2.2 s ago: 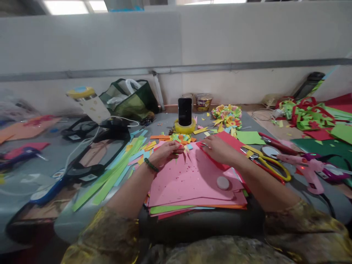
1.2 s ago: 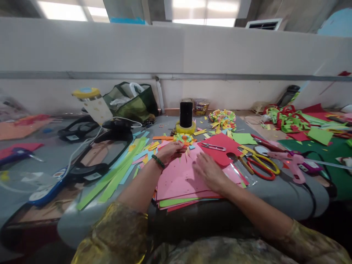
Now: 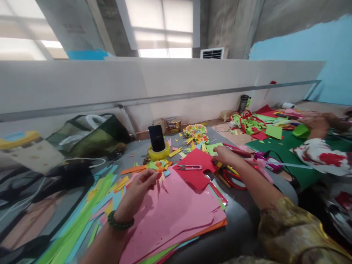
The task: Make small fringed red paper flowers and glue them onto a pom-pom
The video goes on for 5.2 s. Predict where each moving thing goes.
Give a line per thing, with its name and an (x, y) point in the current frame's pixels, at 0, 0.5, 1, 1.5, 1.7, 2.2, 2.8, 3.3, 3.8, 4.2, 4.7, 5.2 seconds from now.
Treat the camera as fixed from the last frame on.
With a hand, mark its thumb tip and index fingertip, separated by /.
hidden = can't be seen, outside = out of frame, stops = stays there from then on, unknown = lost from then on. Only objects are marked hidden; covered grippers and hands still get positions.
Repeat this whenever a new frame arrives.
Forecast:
small white round lid: (211, 177) (217, 157) stops
fringed red paper flower: (158, 175) (169, 178) (168, 179) (172, 179) (170, 181) (171, 184) (169, 182) (173, 179) stops
left hand: (164, 171)/(157, 180) (174, 178)/(171, 183) (176, 178)/(178, 179) (175, 179)/(176, 182) (176, 179)/(175, 183) (176, 189)/(177, 187) (175, 178)/(169, 184) (172, 182)/(173, 181) (172, 184)/(175, 183) (175, 187)/(183, 186) (178, 181)/(178, 185) (174, 175)/(174, 186)
right hand: (212, 156)/(209, 153) (171, 179)/(170, 180) (171, 187)/(166, 182) (170, 188)/(168, 186) (172, 186)/(168, 186) (176, 179)/(170, 177) (171, 185)/(170, 180) (174, 179)/(173, 171) (175, 181)/(170, 170) stops

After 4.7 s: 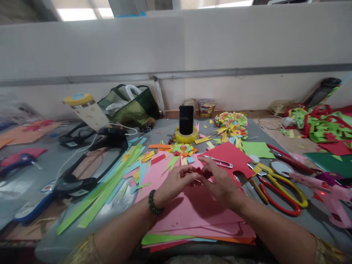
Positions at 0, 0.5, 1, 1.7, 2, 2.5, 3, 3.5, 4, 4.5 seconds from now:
fringed red paper flower: (199, 172) (197, 173) (196, 173) (194, 171) (188, 166) (197, 178) (195, 191) stops
left hand: (203, 176)/(202, 179) (201, 169)/(197, 178) (202, 174)/(196, 176) (198, 169)/(192, 175) (191, 162)/(187, 169) (203, 178)/(197, 182) (151, 145)/(151, 151) (124, 155)/(124, 157) (148, 154)/(150, 151) (147, 153)/(149, 156)
right hand: (198, 175)/(193, 160) (197, 176)/(194, 161) (199, 171)/(197, 159) (201, 171)/(198, 161) (205, 171)/(200, 163) (197, 175)/(196, 166) (197, 186)/(193, 184) (196, 178)/(194, 178) (196, 180)/(193, 184) (196, 182)/(193, 185)

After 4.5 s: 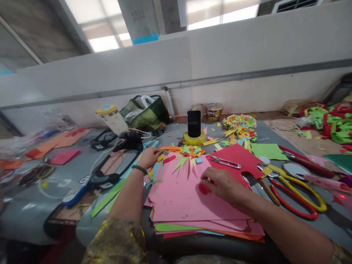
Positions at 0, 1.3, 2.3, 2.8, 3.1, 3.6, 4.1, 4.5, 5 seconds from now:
short yellow paper strip: hidden (197, 181) (182, 160) (196, 179) (198, 178) (201, 169) (201, 174) (198, 165) (198, 170)
short yellow paper strip: hidden hidden hidden hidden (174, 154) (161, 157) stops
left hand: (160, 153)/(161, 156) (206, 173)/(200, 174) (193, 160)/(189, 157) (205, 177)/(197, 181) (181, 153)/(176, 157) (162, 150)/(163, 152) (206, 175)/(201, 182) (202, 167)/(197, 169) (203, 168)/(196, 173)
right hand: (204, 179)/(201, 183) (201, 168)/(204, 176) (218, 151)/(215, 156) (202, 175)/(199, 170) (201, 175)/(200, 172) (205, 166)/(205, 165) (205, 168)/(202, 161) (209, 175)/(199, 178) (260, 172)/(255, 174)

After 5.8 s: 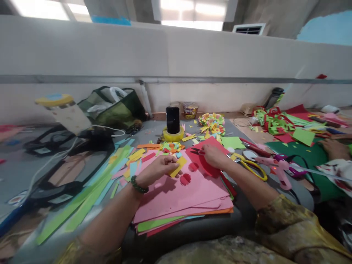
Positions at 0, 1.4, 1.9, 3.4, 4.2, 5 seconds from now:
small silver thread snips: (197, 151) (185, 162) (189, 149) (194, 149) (195, 156) (193, 155)
short yellow paper strip: (178, 166) (183, 162) (185, 160) (188, 163) (188, 169) (189, 172)
left hand: (184, 165)/(178, 167) (186, 162)/(185, 161) (189, 161)/(187, 171) (192, 166)/(183, 170) (189, 168)/(186, 172) (193, 166)/(189, 176)
right hand: (206, 153)/(201, 153) (191, 170)/(186, 169) (186, 164)/(192, 168) (187, 166)/(190, 167) (192, 168)/(187, 172) (194, 167)/(189, 174)

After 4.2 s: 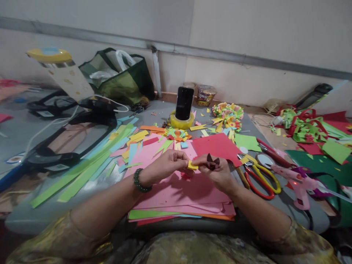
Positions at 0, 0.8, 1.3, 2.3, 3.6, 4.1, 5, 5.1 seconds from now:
small silver thread snips: (212, 162) (211, 161) (215, 156) (199, 161) (201, 160) (199, 163) (206, 160) (205, 160)
short yellow paper strip: (193, 166) (194, 169) (195, 167) (185, 150) (189, 155) (190, 157) (192, 166) (191, 165)
left hand: (195, 166)/(190, 168) (200, 165)/(192, 173) (196, 168)/(193, 172) (191, 152)/(182, 154) (194, 157)/(185, 161) (197, 160)/(186, 164) (191, 170)/(190, 172) (192, 169)/(189, 170)
right hand: (197, 165)/(191, 168) (200, 165)/(193, 172) (192, 163)/(199, 166) (204, 153)/(197, 172) (203, 154)/(199, 172) (201, 157)/(201, 174) (193, 167)/(197, 170) (193, 165)/(198, 170)

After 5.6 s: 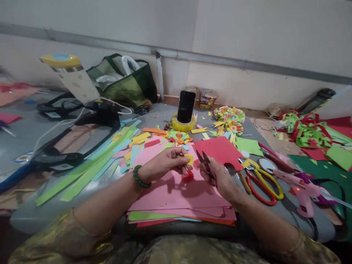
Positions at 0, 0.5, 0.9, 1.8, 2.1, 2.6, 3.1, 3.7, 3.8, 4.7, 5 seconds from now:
small silver thread snips: (205, 163) (202, 165) (202, 165) (195, 173) (193, 174) (195, 173) (203, 164) (219, 146) (225, 144) (215, 144) (208, 147)
short yellow paper strip: (189, 159) (186, 158) (186, 158) (188, 169) (187, 172) (187, 174) (188, 168) (187, 156) (188, 155) (193, 147) (193, 149)
left hand: (195, 159)/(188, 162) (193, 159)/(185, 163) (193, 159)/(185, 163) (190, 174)/(185, 176) (187, 175)/(182, 180) (187, 177)/(185, 182) (197, 175)/(185, 177) (192, 156)/(184, 159) (192, 157)/(186, 160) (203, 155)/(191, 152) (201, 150)/(190, 150)
right hand: (207, 158)/(197, 170) (205, 160)/(201, 176) (205, 160)/(201, 177) (196, 165)/(196, 181) (194, 167)/(195, 183) (195, 166)/(198, 181) (190, 168)/(194, 174) (209, 152)/(213, 154) (215, 146)/(214, 153) (213, 145)/(203, 152) (207, 148)/(198, 150)

